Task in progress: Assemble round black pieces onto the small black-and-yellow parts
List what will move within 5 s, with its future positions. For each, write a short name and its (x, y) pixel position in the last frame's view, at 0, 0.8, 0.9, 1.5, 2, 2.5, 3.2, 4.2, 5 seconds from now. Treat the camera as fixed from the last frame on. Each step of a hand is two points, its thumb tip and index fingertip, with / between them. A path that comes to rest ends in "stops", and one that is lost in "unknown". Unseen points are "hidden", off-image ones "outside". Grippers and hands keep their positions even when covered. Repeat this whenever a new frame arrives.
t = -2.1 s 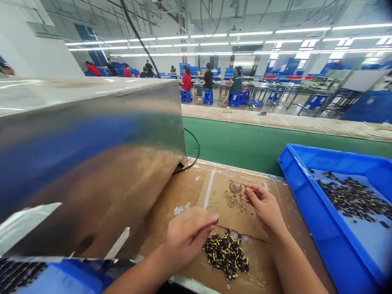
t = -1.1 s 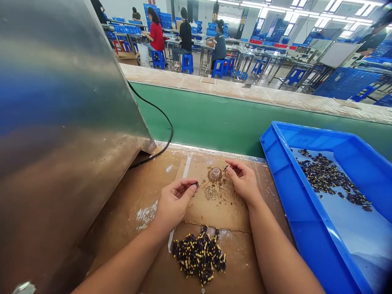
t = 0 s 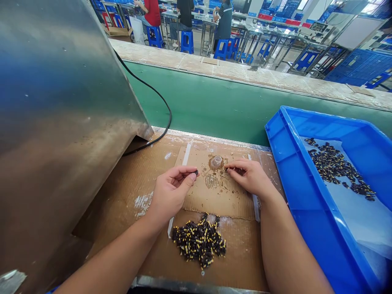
round black piece: (197, 172) (198, 173) (198, 174) (197, 175) (199, 178) (203, 182) (197, 177) (198, 174) (202, 179)
small black-and-yellow part: (226, 169) (226, 158) (226, 158) (220, 156) (219, 157) (218, 157) (223, 159) (213, 179) (212, 183)
left hand: (196, 176)/(197, 171) (199, 176)/(199, 171) (198, 177)/(199, 172) (199, 179)/(199, 172) (196, 179)/(200, 179) (201, 184)/(205, 182) (198, 178)/(196, 175) (199, 175)/(197, 173) (204, 183)/(201, 181)
right hand: (230, 170)/(223, 169) (227, 160)/(226, 155) (227, 159)/(227, 154) (223, 157)/(219, 154) (224, 157)/(218, 153) (223, 157)/(217, 154) (228, 158)/(225, 156) (214, 186)/(214, 178) (213, 194)/(215, 183)

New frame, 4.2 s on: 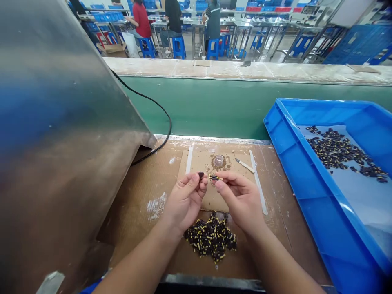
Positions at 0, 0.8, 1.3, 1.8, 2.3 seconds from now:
small black-and-yellow part: (214, 177) (214, 182) (210, 182) stops
left hand: (201, 175)/(200, 174) (207, 182)/(205, 181) (201, 180)/(201, 183) (202, 181)/(201, 181) (204, 182)/(202, 182)
right hand: (217, 184)/(216, 176) (216, 192)/(216, 181) (214, 193)/(213, 185) stops

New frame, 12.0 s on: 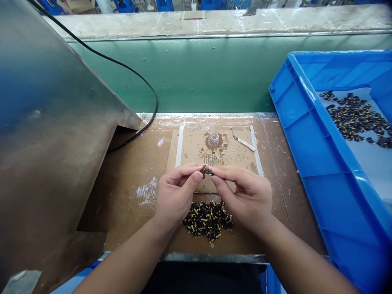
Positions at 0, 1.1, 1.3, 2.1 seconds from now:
left hand: (202, 175)/(201, 169) (205, 178)/(203, 163) (207, 182)/(208, 167) (204, 181)/(209, 172)
right hand: (215, 181)/(211, 172) (218, 177)/(212, 174) (217, 183)/(211, 179) (218, 183)/(213, 182)

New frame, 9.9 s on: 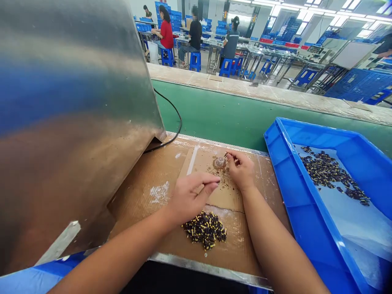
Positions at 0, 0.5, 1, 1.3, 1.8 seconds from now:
round black piece: (218, 181) (207, 176) (209, 178) (209, 178) (198, 168)
left hand: (214, 188)/(221, 182) (207, 176)/(208, 174) (207, 178)/(210, 176) (208, 178)/(210, 176) (199, 167)/(199, 170)
right hand: (229, 156)/(226, 153) (225, 157)/(221, 154) (229, 156)/(228, 155) (228, 156)/(227, 156) (237, 151)/(236, 151)

